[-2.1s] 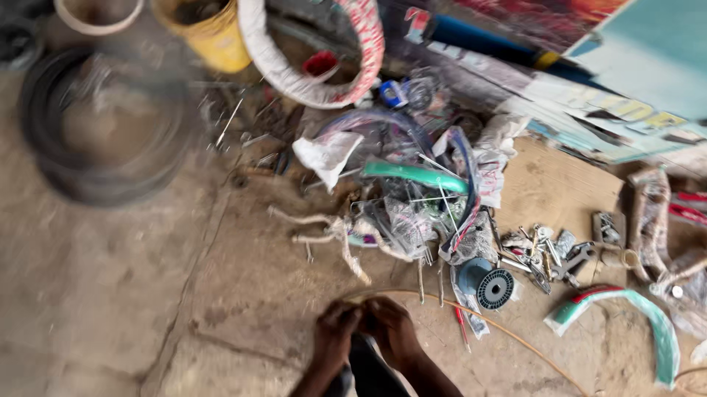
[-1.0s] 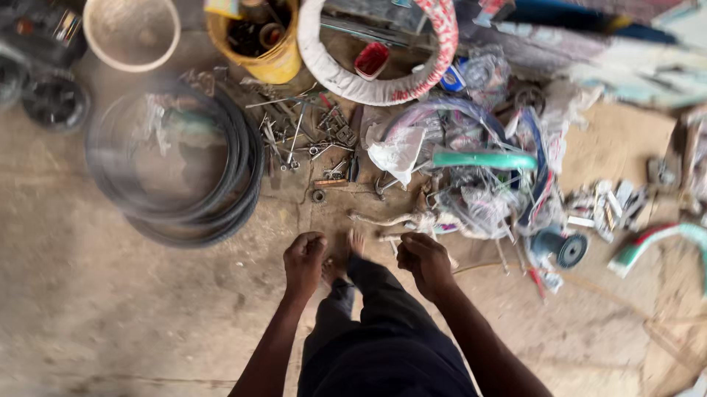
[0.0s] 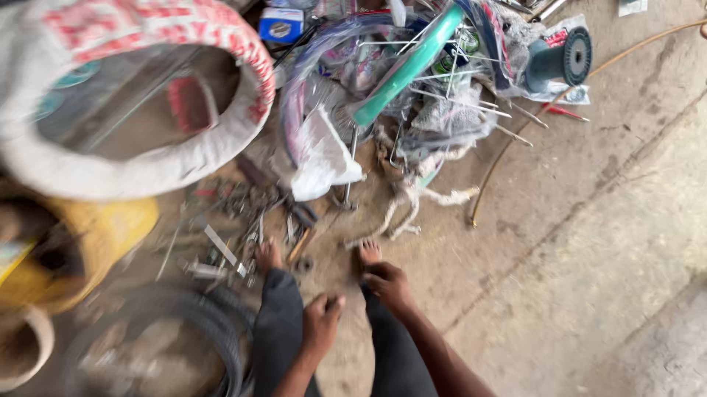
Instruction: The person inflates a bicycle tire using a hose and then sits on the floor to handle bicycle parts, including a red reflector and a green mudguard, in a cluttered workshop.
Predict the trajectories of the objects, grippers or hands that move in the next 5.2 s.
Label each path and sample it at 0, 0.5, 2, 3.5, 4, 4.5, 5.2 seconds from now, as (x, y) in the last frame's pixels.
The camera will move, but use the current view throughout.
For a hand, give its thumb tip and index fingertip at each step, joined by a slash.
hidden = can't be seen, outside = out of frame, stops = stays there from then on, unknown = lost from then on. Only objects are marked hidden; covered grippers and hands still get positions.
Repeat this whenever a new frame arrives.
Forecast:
metal bicycle stand rod: (351, 160) (351, 160) (353, 175) (507, 220) (535, 126) hidden hidden
left hand: (341, 299)/(342, 305) (351, 213)/(350, 204) (332, 198)/(328, 193) (379, 252)/(375, 241) (360, 248)/(355, 241) (308, 250)/(310, 251) (290, 245)/(301, 240)
right hand: (367, 275)/(366, 267) (418, 246)/(417, 232) (359, 183)/(358, 182) (515, 215)/(505, 209) (570, 120)/(567, 129) (357, 182)/(353, 179) (223, 117)/(229, 112)

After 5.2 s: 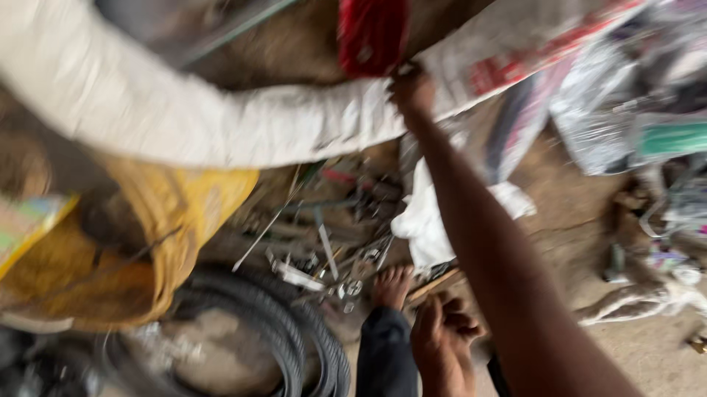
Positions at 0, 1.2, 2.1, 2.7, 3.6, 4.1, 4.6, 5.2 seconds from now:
red plastic container: (372, 33) (497, 313) (440, 371) (416, 373) outside outside outside outside
brown cloth rag: hidden (164, 303) (164, 303) (164, 303) (164, 303) (183, 321) (292, 309) (312, 323)
left hand: (433, 300)/(447, 294) (492, 355)/(439, 315) (464, 388)/(448, 359) (451, 390)/(437, 371) outside/(370, 378) outside/(354, 379) outside/(343, 390) outside
right hand: (387, 60)/(394, 54) (508, 322)/(504, 315) (503, 363)/(495, 355) (494, 358)/(481, 349) (204, 239)/(203, 229) (196, 236)/(204, 228) (387, 378)/(395, 382) outside/(463, 390)

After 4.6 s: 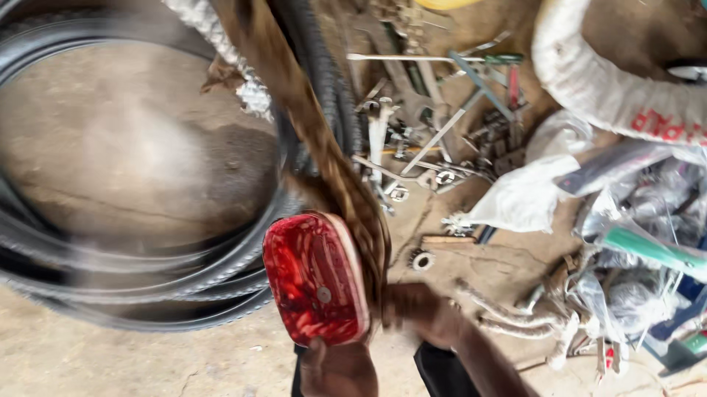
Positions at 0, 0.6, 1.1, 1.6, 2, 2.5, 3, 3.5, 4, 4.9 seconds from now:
white plastic bag: (521, 198) (521, 198) (535, 182) (521, 253) stops
red plastic container: (316, 279) (328, 286) (379, 281) (353, 276) (339, 282) (354, 284) (404, 291) (406, 288) (412, 289) (382, 268)
brown cloth rag: (326, 165) (306, 200) (418, 337) (388, 334) (372, 336) (374, 347) (350, 280) (356, 277) (361, 275) (413, 346)
left hand: (317, 342)/(312, 291) (335, 353)/(321, 302) (374, 341)/(360, 300) (352, 328)/(340, 294) (337, 333)/(333, 309) (351, 332)/(340, 309) (397, 335)/(382, 314) (405, 330)/(385, 310) (418, 331)/(397, 313) (386, 319)/(377, 299)
right hand: (389, 298)/(376, 308) (401, 363)/(396, 347) (515, 181)/(518, 174) (448, 348)/(437, 334) (382, 348)/(373, 343) (396, 331)/(390, 327) (421, 329)/(405, 311) (421, 326)/(409, 311) (418, 328)/(407, 313) (440, 210)/(437, 210)

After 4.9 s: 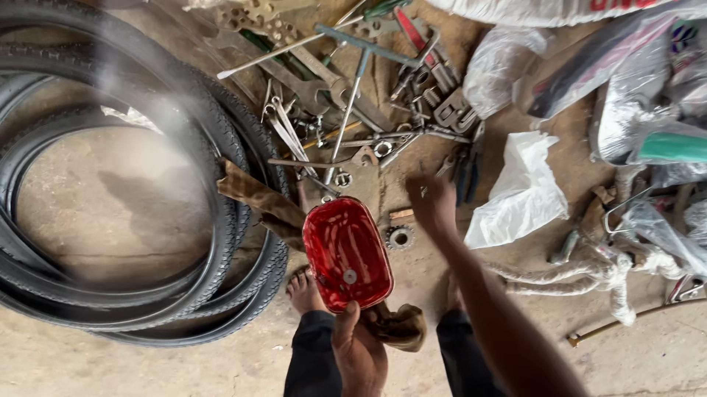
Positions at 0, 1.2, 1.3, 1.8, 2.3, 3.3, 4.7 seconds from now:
red plastic container: (347, 255) (303, 293) (260, 326) outside outside outside outside
brown cloth rag: (395, 325) (343, 372) outside outside outside outside outside
left hand: (352, 304)/(353, 285) (290, 345)/(298, 324) (245, 393)/(255, 358) outside outside outside outside
right hand: (411, 180)/(411, 179) (437, 352)/(425, 336) (434, 384)/(423, 364) outside outside outside outside

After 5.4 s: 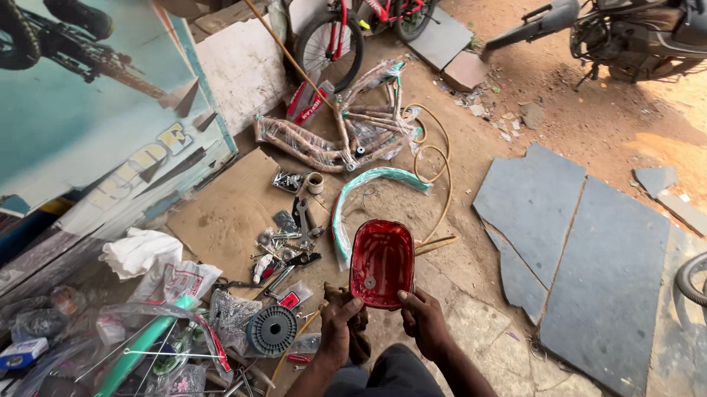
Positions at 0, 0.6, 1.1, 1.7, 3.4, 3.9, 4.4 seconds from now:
red plastic container: (382, 264) (311, 195) (276, 173) (253, 122) (276, 156) hidden hidden
brown cloth rag: (353, 331) (322, 266) (297, 241) (220, 161) hidden hidden (248, 165)
left hand: (357, 301)/(360, 308) (306, 237)/(310, 241) (279, 216)/(285, 222) (234, 140)/(240, 153) (270, 130)/(274, 127) (284, 129)/(289, 126) (265, 167)/(275, 164)
right hand: (402, 291)/(397, 295) (340, 211)/(341, 221) (307, 184)/(308, 195) (271, 144)/(271, 155) (287, 170)/(282, 178) unknown

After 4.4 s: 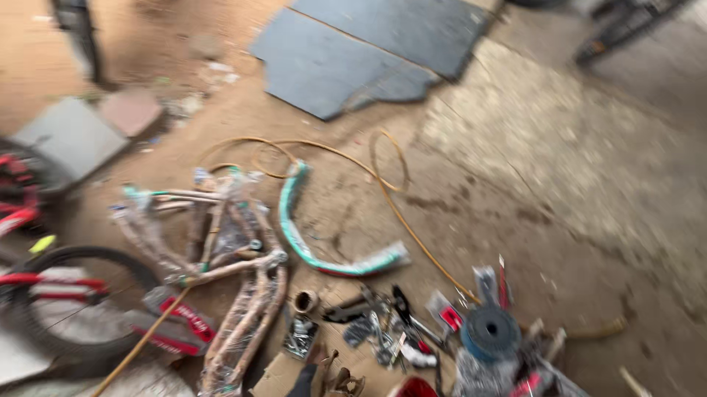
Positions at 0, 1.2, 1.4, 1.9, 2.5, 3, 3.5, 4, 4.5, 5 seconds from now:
brown cloth rag: (340, 383) (374, 312) (374, 314) (367, 299) (359, 334) (354, 303) (353, 373) stops
blue plastic spool: (490, 333) (508, 354) (510, 343) outside outside outside outside outside outside outside
left hand: (339, 356)/(332, 342) (352, 366)/(348, 367) (348, 363)/(345, 365) (349, 355)/(344, 353) outside/(351, 379) (377, 341)/(373, 326) outside outside outside (401, 300)/(392, 290)

